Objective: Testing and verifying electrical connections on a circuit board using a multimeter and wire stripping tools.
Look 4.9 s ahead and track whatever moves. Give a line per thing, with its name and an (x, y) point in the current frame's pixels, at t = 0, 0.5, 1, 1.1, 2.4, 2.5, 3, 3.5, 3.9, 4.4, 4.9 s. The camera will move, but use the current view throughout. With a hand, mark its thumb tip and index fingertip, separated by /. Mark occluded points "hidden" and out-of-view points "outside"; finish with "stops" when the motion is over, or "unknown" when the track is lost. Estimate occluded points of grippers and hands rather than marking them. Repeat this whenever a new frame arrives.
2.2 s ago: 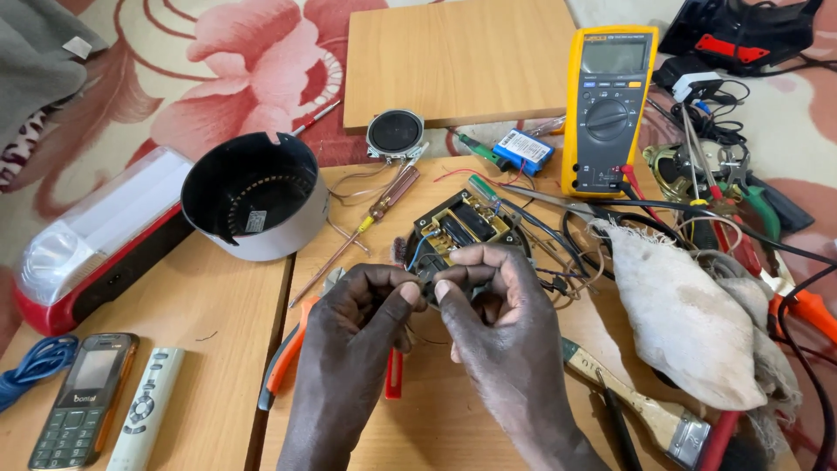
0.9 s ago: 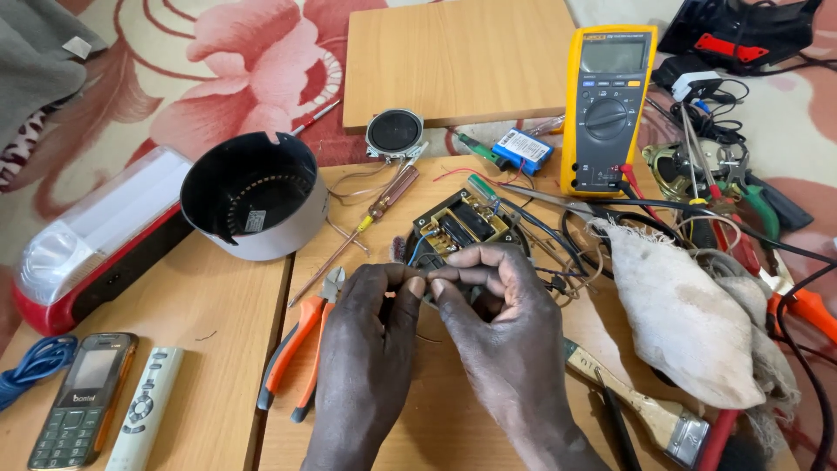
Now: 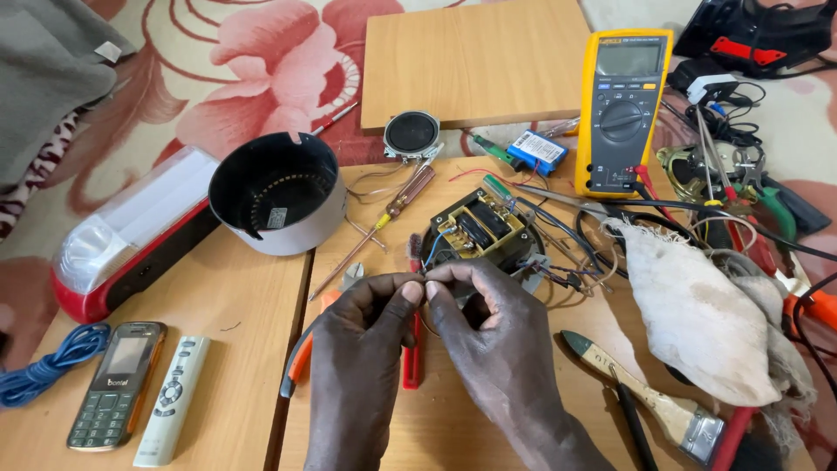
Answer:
left hand: (412, 294)/(425, 288) (419, 298)/(422, 288) (423, 304)/(424, 295) (424, 304)/(426, 289) (403, 281)/(413, 281) (404, 282)/(414, 279) (409, 289)/(395, 276) (424, 302)/(403, 261) (413, 296)/(389, 259) (414, 294)/(394, 263) (424, 298)/(410, 267)
right hand: (433, 297)/(431, 282) (433, 299)/(432, 284) (438, 303)/(439, 287) (435, 304)/(439, 287) (439, 295)/(438, 282) (438, 294)/(436, 277) (436, 299)/(433, 275) (435, 293)/(437, 283) (442, 297)/(451, 271) (439, 301)/(440, 270) (438, 297)/(444, 263)

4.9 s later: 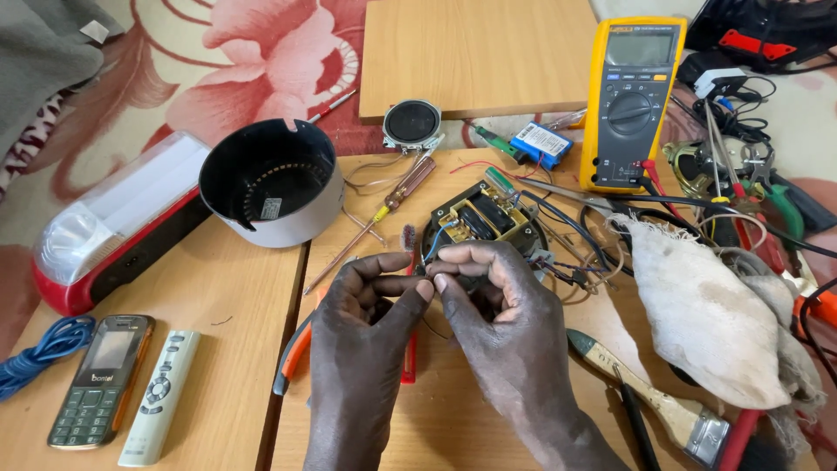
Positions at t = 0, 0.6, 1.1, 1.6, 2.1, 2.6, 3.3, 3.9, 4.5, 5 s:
left hand: (424, 292)/(410, 261) (421, 288)/(403, 260) (420, 286)/(400, 260) (428, 291)/(414, 263) (431, 300)/(415, 255) (409, 282)/(392, 251) (409, 280)/(396, 260) (415, 280)/(402, 263) stops
right hand: (439, 291)/(446, 257) (436, 300)/(443, 266) (441, 295)/(448, 254) (443, 295)/(449, 247) (449, 298)/(453, 245) (458, 284)/(465, 252) (448, 296)/(450, 259) (454, 290)/(457, 252) (442, 298)/(456, 245) (436, 298)/(455, 251)

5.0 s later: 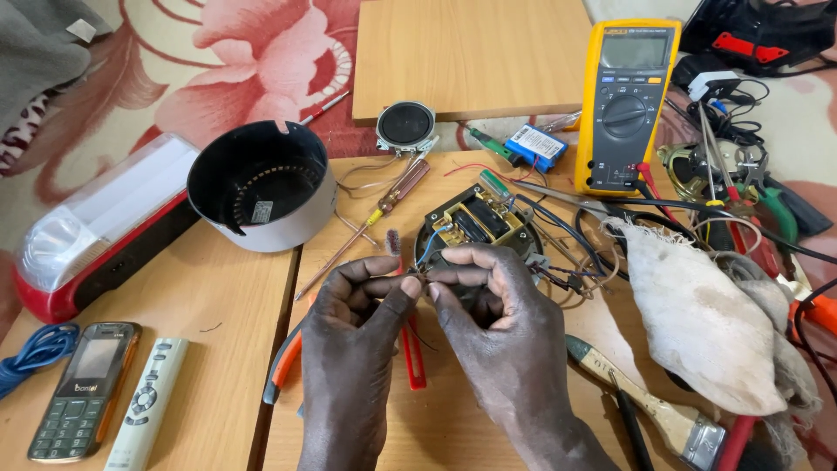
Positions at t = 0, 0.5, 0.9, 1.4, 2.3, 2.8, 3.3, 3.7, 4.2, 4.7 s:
left hand: (414, 289)/(397, 265) (410, 285)/(389, 260) (410, 287)/(390, 261) (412, 287)/(395, 263) (416, 294)/(404, 269) (415, 294)/(404, 266) (424, 323)/(420, 272) (428, 309)/(426, 287) (393, 276)/(401, 276) (405, 289)/(415, 289)
right hand: (431, 302)/(450, 255) (446, 298)/(452, 255) (450, 303)/(453, 254) (454, 302)/(457, 254) (445, 302)/(459, 249) (444, 307)/(456, 251) (445, 305)/(459, 249) (445, 301)/(457, 248) (438, 305)/(448, 258) (428, 305)/(444, 256)

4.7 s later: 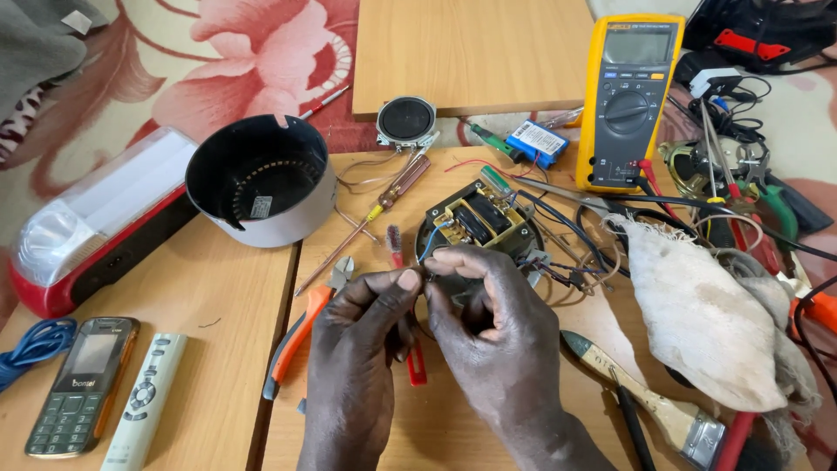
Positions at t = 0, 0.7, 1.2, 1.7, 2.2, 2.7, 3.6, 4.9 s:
thin dark motor lead wire: (424, 276) (420, 278) (427, 273) (426, 277) (424, 276) (437, 284) (409, 301) (413, 297)
left hand: (406, 285)/(416, 285) (389, 280)/(399, 281) (418, 285)/(421, 293) (409, 285)/(423, 283) (410, 284)/(416, 290) (421, 284)/(430, 285) (389, 280)/(395, 283) (388, 287)/(406, 290)
right hand: (429, 301)/(445, 252) (439, 298)/(451, 255) (436, 302)/(449, 255) (441, 305)/(452, 255) (432, 308)/(444, 255) (445, 305)/(461, 268) (436, 348)/(441, 311) (430, 318)/(428, 299)

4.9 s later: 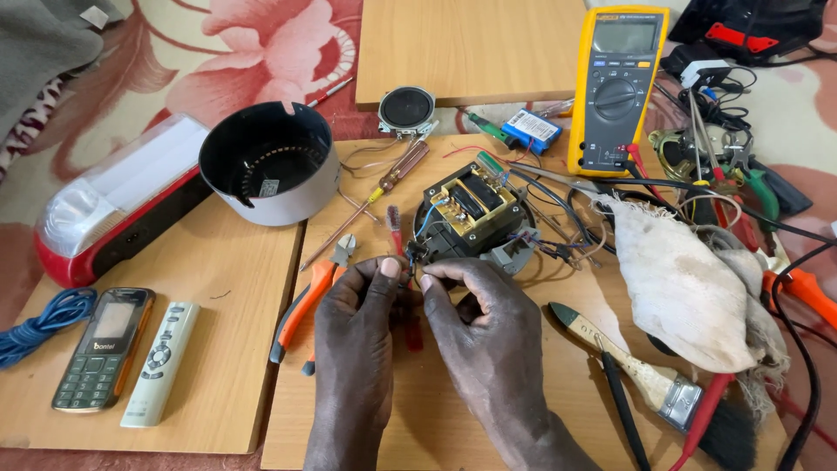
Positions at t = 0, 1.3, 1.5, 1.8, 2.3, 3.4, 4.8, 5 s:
left hand: (388, 264)/(405, 268) (392, 268)/(409, 269) (393, 268)/(410, 268) (393, 268)/(410, 268) (392, 268)/(404, 267) (394, 269)/(404, 271) (405, 267)/(415, 273) (407, 273)/(416, 272)
right hand: (428, 293)/(427, 274) (428, 290)/(429, 274) (427, 292)/(428, 274) (428, 292)/(429, 274) (438, 298)/(443, 257) (425, 285)/(429, 259) (430, 278)/(437, 262) (429, 273)/(440, 265)

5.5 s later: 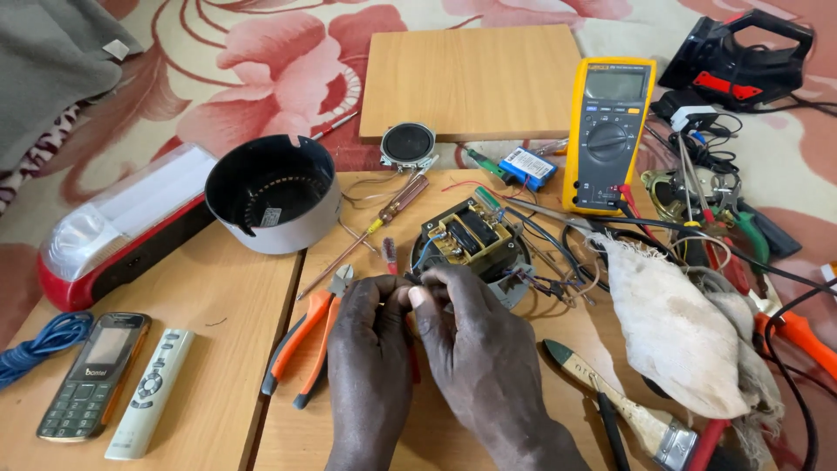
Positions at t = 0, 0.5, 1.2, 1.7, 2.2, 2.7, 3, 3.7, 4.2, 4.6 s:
thin dark motor lead wire: (409, 288) (408, 285) (380, 295) (390, 299) (395, 298) (392, 296) (397, 295) stops
left hand: (398, 299)/(408, 294) (396, 287)/(408, 294) (357, 273)/(358, 260) (338, 273)/(349, 273) (379, 293)/(377, 298) (372, 281)/(375, 289) (379, 280)/(378, 284) (378, 276)/(378, 283) stops
right hand: (419, 299)/(431, 280) (423, 295)/(432, 283) (491, 273)/(494, 265) (499, 286)/(504, 279) (482, 291)/(482, 287) (620, 200)/(628, 188) (615, 159)/(619, 141) (607, 143)/(612, 143) (613, 154)/(617, 140) (639, 235)/(643, 220)

